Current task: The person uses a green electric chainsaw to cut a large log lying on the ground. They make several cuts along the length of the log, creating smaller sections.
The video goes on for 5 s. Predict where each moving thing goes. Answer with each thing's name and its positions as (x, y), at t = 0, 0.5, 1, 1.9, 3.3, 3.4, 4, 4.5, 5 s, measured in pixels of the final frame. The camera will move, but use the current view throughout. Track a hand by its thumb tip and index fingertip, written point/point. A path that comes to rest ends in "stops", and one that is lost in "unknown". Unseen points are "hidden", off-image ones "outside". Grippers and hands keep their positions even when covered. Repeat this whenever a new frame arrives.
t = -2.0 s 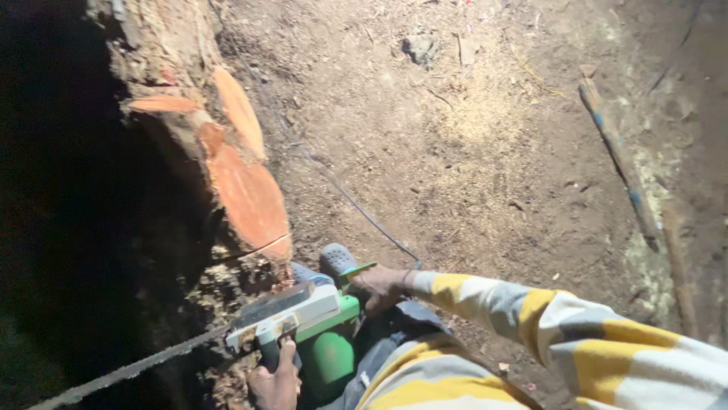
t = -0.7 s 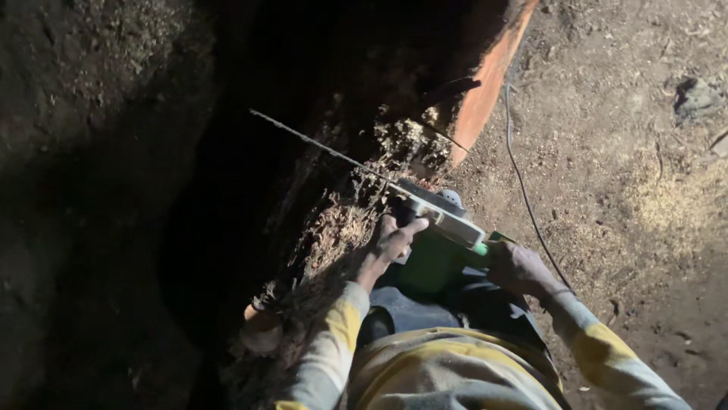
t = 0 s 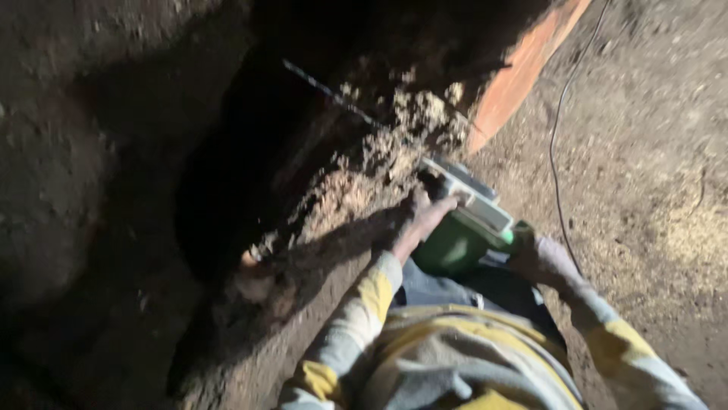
green electric chainsaw: (461, 208) (466, 214) (463, 231) (488, 281) (506, 313) (506, 315) (500, 315) stops
left hand: (458, 198)/(422, 183) (461, 203)/(434, 193) (453, 222)/(447, 214) (491, 287)/(475, 281) (500, 313)/(490, 312) (501, 316)/(493, 314) (493, 311)/(478, 299) (492, 312)/(476, 299) (492, 312)/(464, 290)
right hand: (509, 260)/(507, 238) (517, 263)/(515, 242) (509, 281)/(507, 263) (521, 327)/(515, 297) (561, 344)/(551, 326) (559, 344)/(550, 324) (557, 344)/(549, 326) (554, 346)/(543, 330) (553, 344)/(541, 326)

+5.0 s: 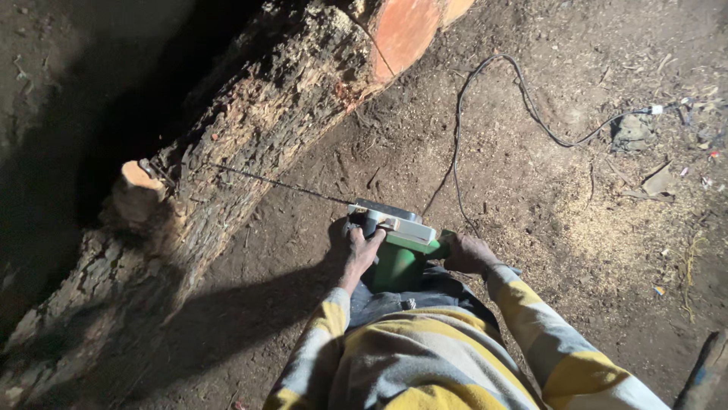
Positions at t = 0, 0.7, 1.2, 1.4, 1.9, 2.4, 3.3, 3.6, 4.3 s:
green electric chainsaw: (392, 232) (392, 233) (395, 236) (402, 238) (411, 240) (412, 233) (411, 235) (406, 236) (336, 263)
left hand: (385, 225)/(362, 213) (384, 226)/(375, 227) (386, 232)/(379, 238) (393, 235)/(382, 240) (405, 235)/(385, 238) (406, 229)/(386, 233) (406, 229)/(383, 234) (401, 231)/(379, 234) (331, 257)/(322, 239)
right hand: (446, 264)/(437, 249) (447, 262)/(441, 246) (447, 272)/(444, 256) (449, 281)/(444, 266) (449, 284)/(447, 265) (453, 279)/(451, 261) (451, 281)/(445, 263) (447, 283)/(442, 264) (376, 316)/(371, 294)

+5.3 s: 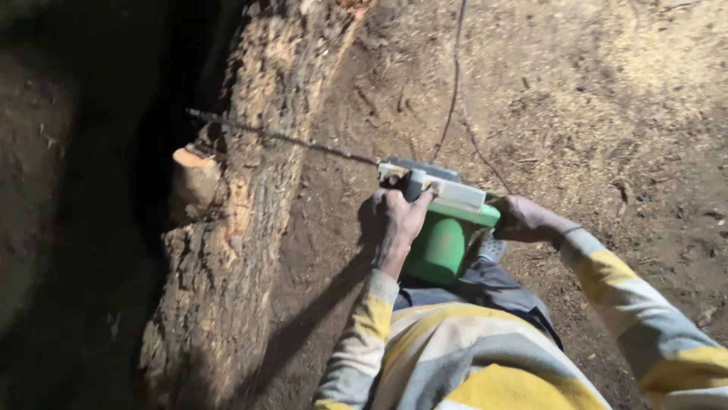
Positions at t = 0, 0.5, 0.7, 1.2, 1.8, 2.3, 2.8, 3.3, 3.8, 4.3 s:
green electric chainsaw: (435, 198) (537, 231) (565, 256) (607, 292) (650, 286) (709, 250) (676, 232) (659, 242) (661, 242) (658, 236)
left hand: (432, 197)/(406, 208) (544, 235)/(526, 234) (564, 265)/(549, 269) (587, 299)/(584, 316) (636, 276)/(637, 290) (722, 257)/(692, 258) (666, 226)/(621, 233) (648, 239)/(595, 257) (651, 240)/(596, 258) (654, 234)/(600, 252)
right hand: (493, 237)/(484, 222) (606, 255)/(586, 242) (640, 272)/(612, 261) (705, 310)/(682, 297) outside/(712, 271) outside outside outside/(706, 213) outside/(711, 213) outside/(704, 207)

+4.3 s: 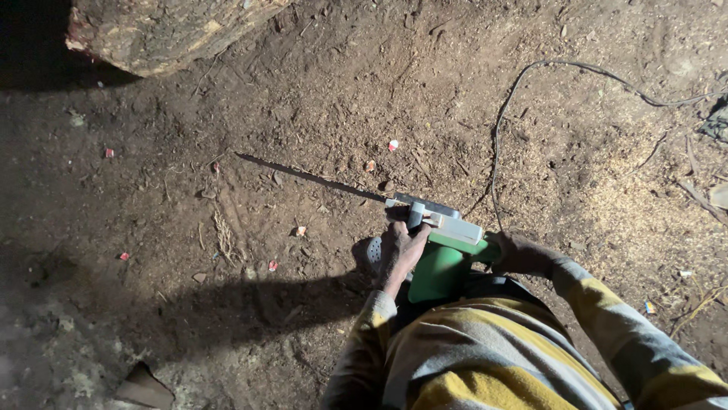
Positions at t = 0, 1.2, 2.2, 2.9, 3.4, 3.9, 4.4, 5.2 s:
green electric chainsaw: (433, 229) (466, 196) (438, 20) outside outside outside outside outside
left hand: (431, 221)/(398, 215) (469, 188)/(451, 183) outside/(443, 3) outside outside outside outside outside
right hand: (489, 270)/(478, 241) (495, 256)/(487, 234) (434, 83)/(443, 71) (412, 39)/(428, 38) (345, 8)/(365, 11) outside outside outside

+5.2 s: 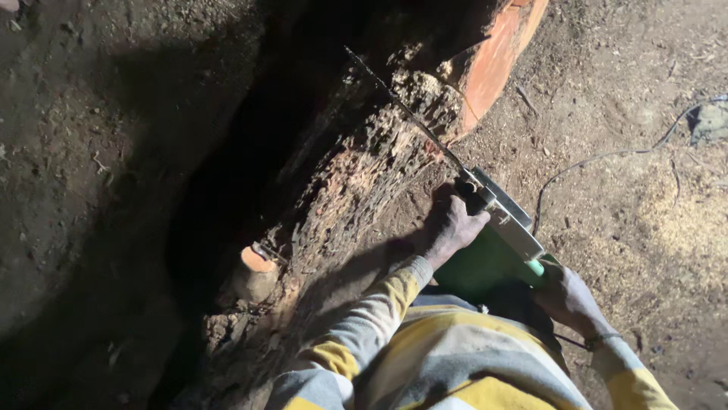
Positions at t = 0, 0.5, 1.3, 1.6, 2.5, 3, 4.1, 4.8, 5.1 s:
green electric chainsaw: (494, 223) (499, 143) (454, 135) (472, 127) (480, 141) (471, 143) (468, 146) (465, 133) (467, 133)
left hand: (487, 214)/(466, 208) (500, 131)/(457, 123) (449, 127)/(419, 123) (470, 115)/(432, 118) (461, 136)/(442, 136) (452, 135)/(442, 146) (443, 151)/(432, 161) (447, 139)/(436, 153) (452, 122)/(441, 119)
right hand: (533, 291)/(527, 267) (543, 192)/(538, 178) (495, 162)/(488, 152) (509, 161)/(503, 153) (523, 177)/(524, 174) (513, 180)/(516, 180) (509, 179)/(512, 180) (508, 166)/(516, 170) (507, 156)/(514, 163)

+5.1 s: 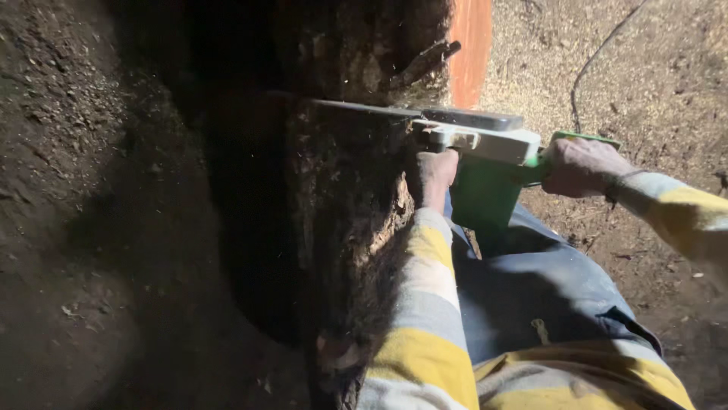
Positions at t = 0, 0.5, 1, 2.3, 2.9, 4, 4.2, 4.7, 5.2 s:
left hand: (449, 135)/(433, 128) (451, 156)/(434, 143) (551, 120)/(567, 90) (449, 156)/(421, 159) (441, 164)/(425, 167) (443, 164)/(438, 163) (444, 159)/(440, 154) (442, 161)/(440, 163) (441, 161)/(432, 163)
right hand: (538, 167)/(550, 168) (554, 181)/(557, 175) (556, 187)/(553, 179) (553, 184)/(552, 181) (551, 192)/(547, 186) (548, 197)/(546, 186) (549, 199)/(544, 179) (548, 200)/(543, 177) (546, 198)/(540, 185)

